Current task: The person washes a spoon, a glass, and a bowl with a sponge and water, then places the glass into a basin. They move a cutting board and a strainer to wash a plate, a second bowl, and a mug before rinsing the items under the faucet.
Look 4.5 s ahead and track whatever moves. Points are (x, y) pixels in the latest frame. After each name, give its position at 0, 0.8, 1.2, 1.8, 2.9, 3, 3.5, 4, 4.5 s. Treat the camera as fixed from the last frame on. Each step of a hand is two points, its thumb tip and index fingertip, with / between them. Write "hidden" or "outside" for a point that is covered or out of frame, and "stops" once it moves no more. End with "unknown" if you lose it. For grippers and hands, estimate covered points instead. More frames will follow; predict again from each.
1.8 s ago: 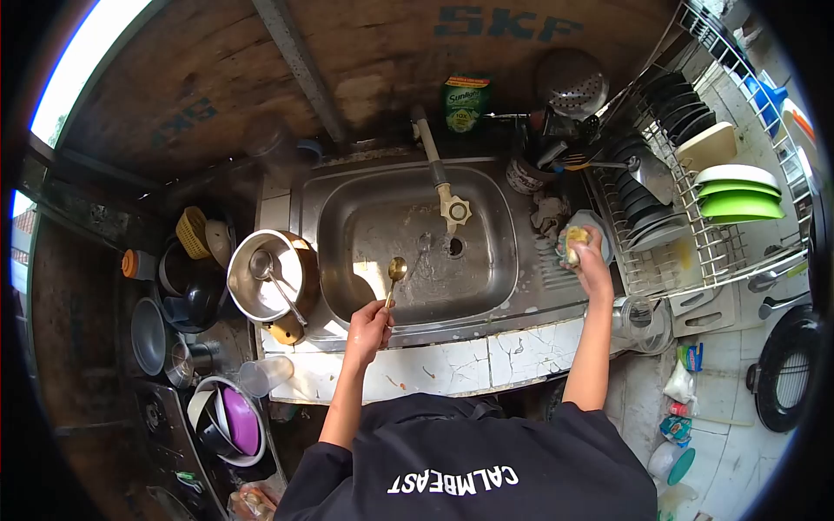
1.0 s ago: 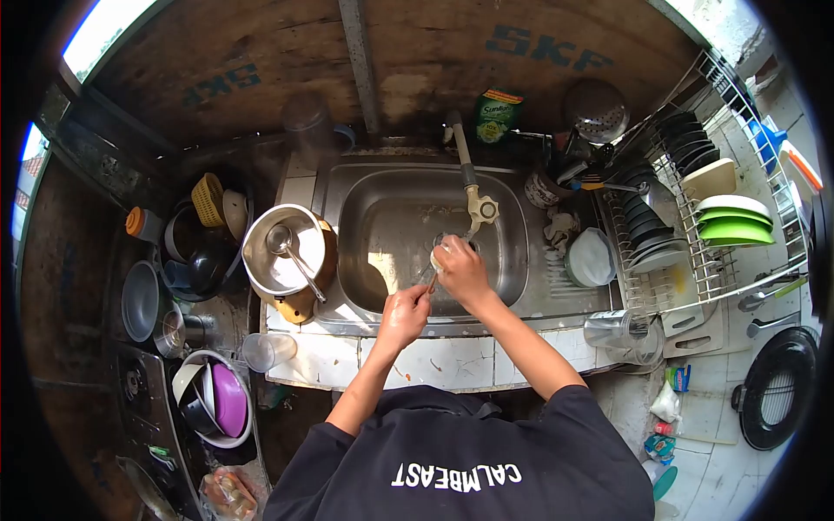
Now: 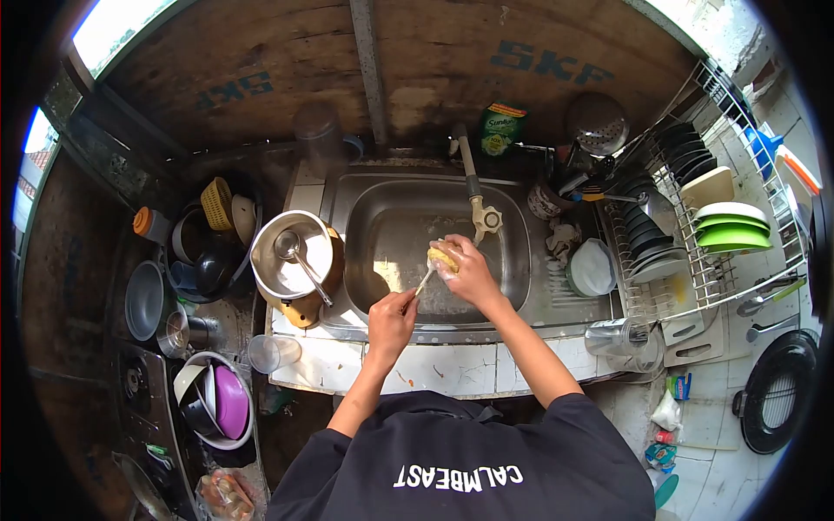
gold long-handled spoon: (426, 277) (429, 280) (429, 259) (436, 244) (416, 237) (417, 237) (415, 248) (423, 246) (423, 281)
yellow and green sponge: (442, 259) (436, 255) (440, 268) (448, 257) (463, 272) (462, 270) (461, 256) (436, 266) (443, 236)
left hand: (416, 299)/(415, 292) (427, 297)/(425, 287) (422, 286)/(419, 279) (424, 226)/(427, 231) (372, 217)/(380, 214) (371, 219)/(379, 214) (376, 222)/(381, 207) (414, 240)/(418, 230) (429, 258)/(434, 247)
right hand: (437, 265)/(435, 246) (435, 274)/(428, 253) (439, 261)/(438, 252) (437, 248)/(434, 258) (452, 269)/(453, 279) (450, 273)/(452, 276) (468, 256)/(454, 245) (436, 276)/(436, 250) (448, 248)/(445, 223)

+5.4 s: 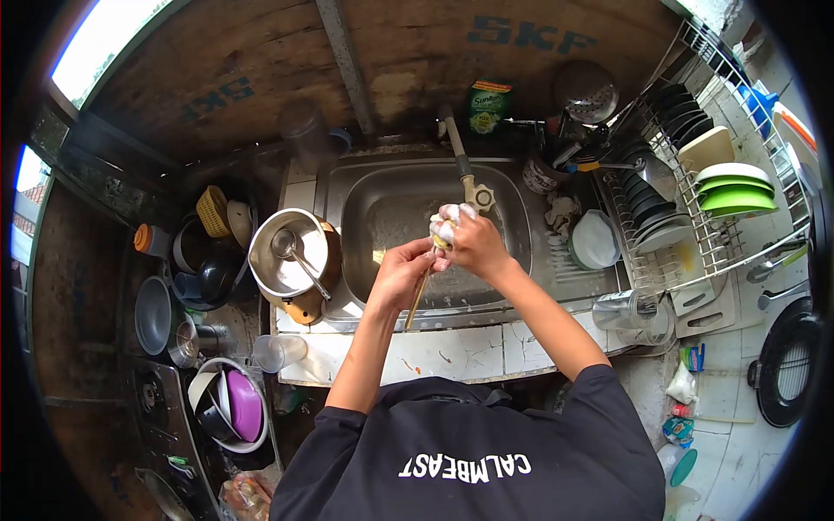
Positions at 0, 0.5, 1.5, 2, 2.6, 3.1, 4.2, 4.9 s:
gold long-handled spoon: (422, 281) (434, 242) (425, 240) (422, 233) (426, 251) (411, 244) (415, 245) (467, 251)
yellow and green sponge: (443, 232) (462, 205) (447, 231) (440, 254) (437, 248) (432, 273) (538, 254) (601, 233)
left hand: (433, 254)/(440, 243) (435, 255)/(437, 242) (419, 245)/(403, 223) (421, 234)/(417, 218) (420, 227)/(413, 216) (398, 210)/(389, 207) (397, 217)/(388, 215) (476, 231)/(479, 234)
right hand: (441, 242)/(437, 227) (458, 214)/(455, 196) (432, 238)/(439, 217) (432, 253)/(424, 240) (425, 252)/(419, 245) (427, 283)/(438, 274) (530, 260)/(530, 252) (484, 228)/(482, 223)

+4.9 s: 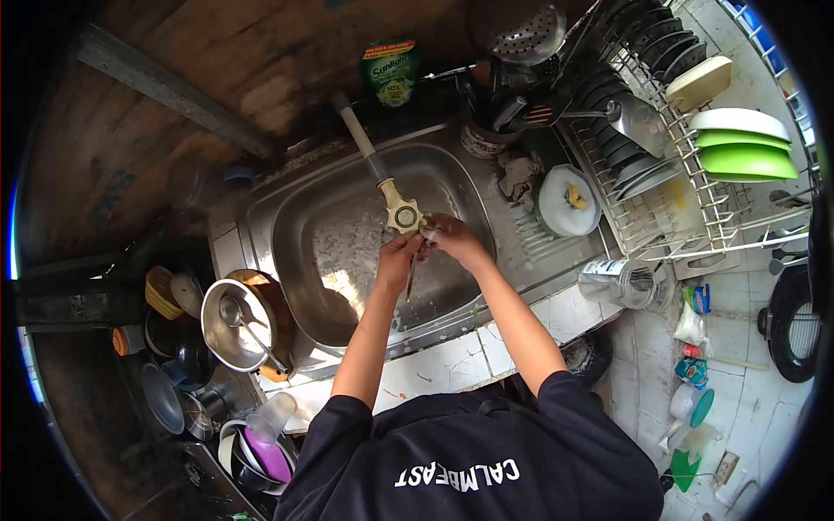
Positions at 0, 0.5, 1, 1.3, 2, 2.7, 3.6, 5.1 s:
gold long-handled spoon: (413, 263) (393, 261) (386, 250) (374, 248) (411, 244) (432, 218) (457, 209) (395, 256)
left hand: (418, 236)/(422, 238) (398, 250)/(395, 247) (383, 256)/(383, 256) (370, 258)/(369, 255) (403, 250)/(408, 254) (410, 244)/(417, 247) (410, 212)/(419, 210) (372, 274)/(367, 270)
right hand: (426, 229)/(424, 221) (392, 224)/(389, 224) (391, 228)/(394, 227) (387, 210)/(373, 224) (423, 221)/(423, 223) (445, 207)/(439, 206) (495, 209)/(486, 198) (442, 242)/(438, 237)

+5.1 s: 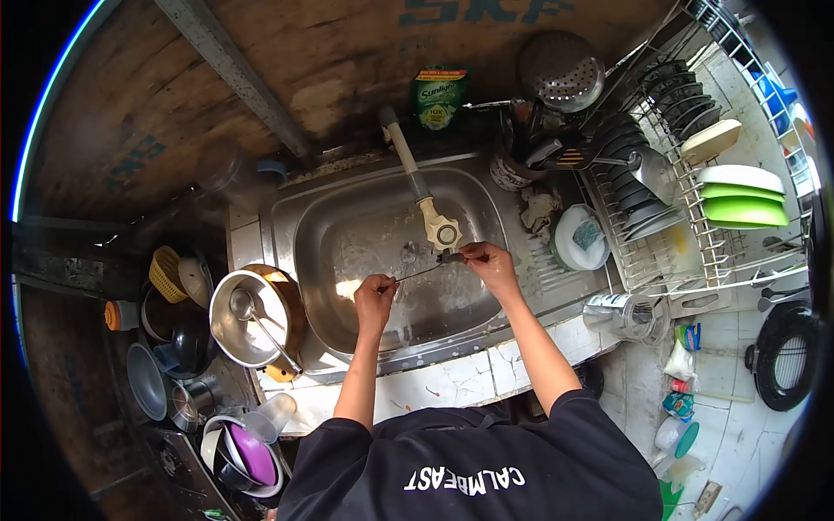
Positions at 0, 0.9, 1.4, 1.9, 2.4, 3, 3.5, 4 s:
gold long-handled spoon: (421, 271) (378, 372) (208, 505) (221, 435) (225, 437) hidden hidden hidden
silver spoon: (405, 264) hidden hidden hidden hidden (399, 279) (418, 276) (428, 272)
left hand: (395, 285)/(391, 281) (389, 376)/(378, 368) (193, 513)/(192, 507) (225, 435)/(227, 439) (229, 442)/(229, 440) (243, 502)/(235, 498) (365, 334)/(363, 323) (421, 287)/(429, 291)
right hand: (467, 263)/(466, 258) (397, 388)/(377, 394) (353, 383)/(339, 372) (440, 346)/(437, 335) (425, 323)/(424, 315) (413, 251)/(423, 241) (446, 250)/(445, 241) (441, 253)/(440, 246)

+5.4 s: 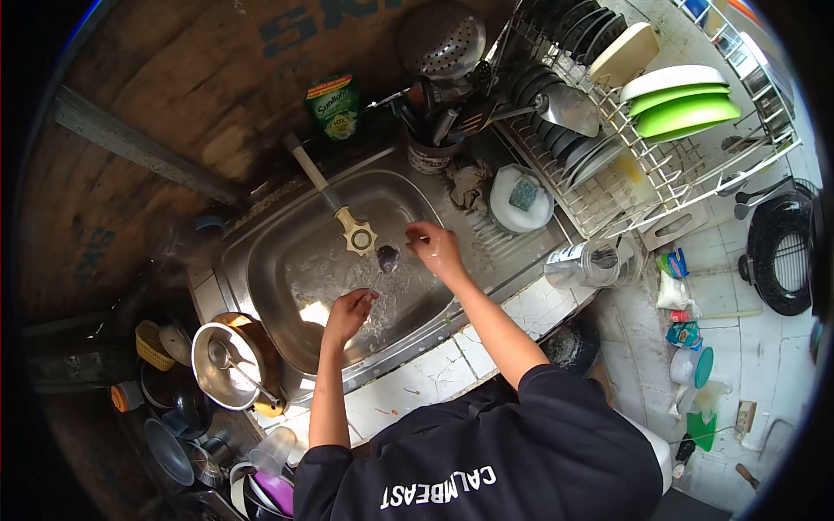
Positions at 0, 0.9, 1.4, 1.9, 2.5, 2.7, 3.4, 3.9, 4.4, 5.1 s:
yellow and green sponge: (524, 194) (528, 190) (524, 185) (516, 179) (354, 300) (342, 305) (343, 285) (321, 338) (308, 319) (320, 299)
silver spoon: (380, 274) (346, 320) (349, 319) (350, 314) (338, 325) (340, 332) (336, 330) (319, 346) (307, 351) (338, 318)
left hand: (369, 301)/(377, 298) (341, 352)/(350, 340) (346, 351)/(354, 338) (350, 340)/(358, 332) (341, 351)/(346, 334) (342, 352)/(346, 335) (335, 353)/(342, 337) (326, 365)/(321, 358) (315, 370)/(309, 362) (293, 343)/(295, 329)
right hand: (412, 236)/(411, 230) (518, 206)/(521, 185) (521, 194)/(522, 177) (508, 184)/(507, 173) (354, 310)/(343, 292) (350, 316)/(336, 299) (350, 296)/(341, 283) (324, 345)/(304, 336) (313, 322)/(294, 308) (304, 299)/(319, 313)

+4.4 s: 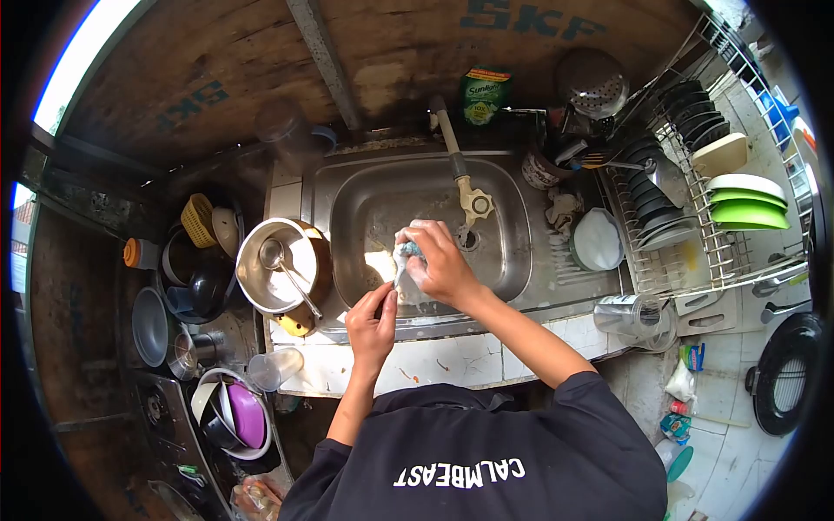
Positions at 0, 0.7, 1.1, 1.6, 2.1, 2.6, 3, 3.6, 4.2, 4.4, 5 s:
yellow and green sponge: (408, 249) (416, 241) (426, 259) (416, 240) (539, 250) (609, 243) stops
silver spoon: (399, 274) (431, 261) (412, 243) (403, 246) (401, 256) (480, 245) (467, 240) (435, 239) (450, 236) (445, 238) (453, 240)
left hand: (397, 293)/(394, 284) (387, 261)/(389, 252) (379, 210)/(384, 220) (378, 232)/(381, 239) (361, 230)/(364, 235) (456, 230)/(460, 231) (458, 230)/(462, 233) (425, 229)/(426, 232) (438, 243)/(439, 245) (443, 253)/(446, 256) (453, 247)/(456, 253)
right hand: (418, 250)/(411, 229) (412, 230)/(413, 251) (409, 263)/(430, 272) (417, 257)/(420, 249) (539, 247)/(545, 247) (495, 249)/(499, 239) (471, 242)/(471, 253) (433, 238)/(438, 248) (468, 218)/(463, 214) (466, 210)/(462, 211) (453, 215)/(446, 216)

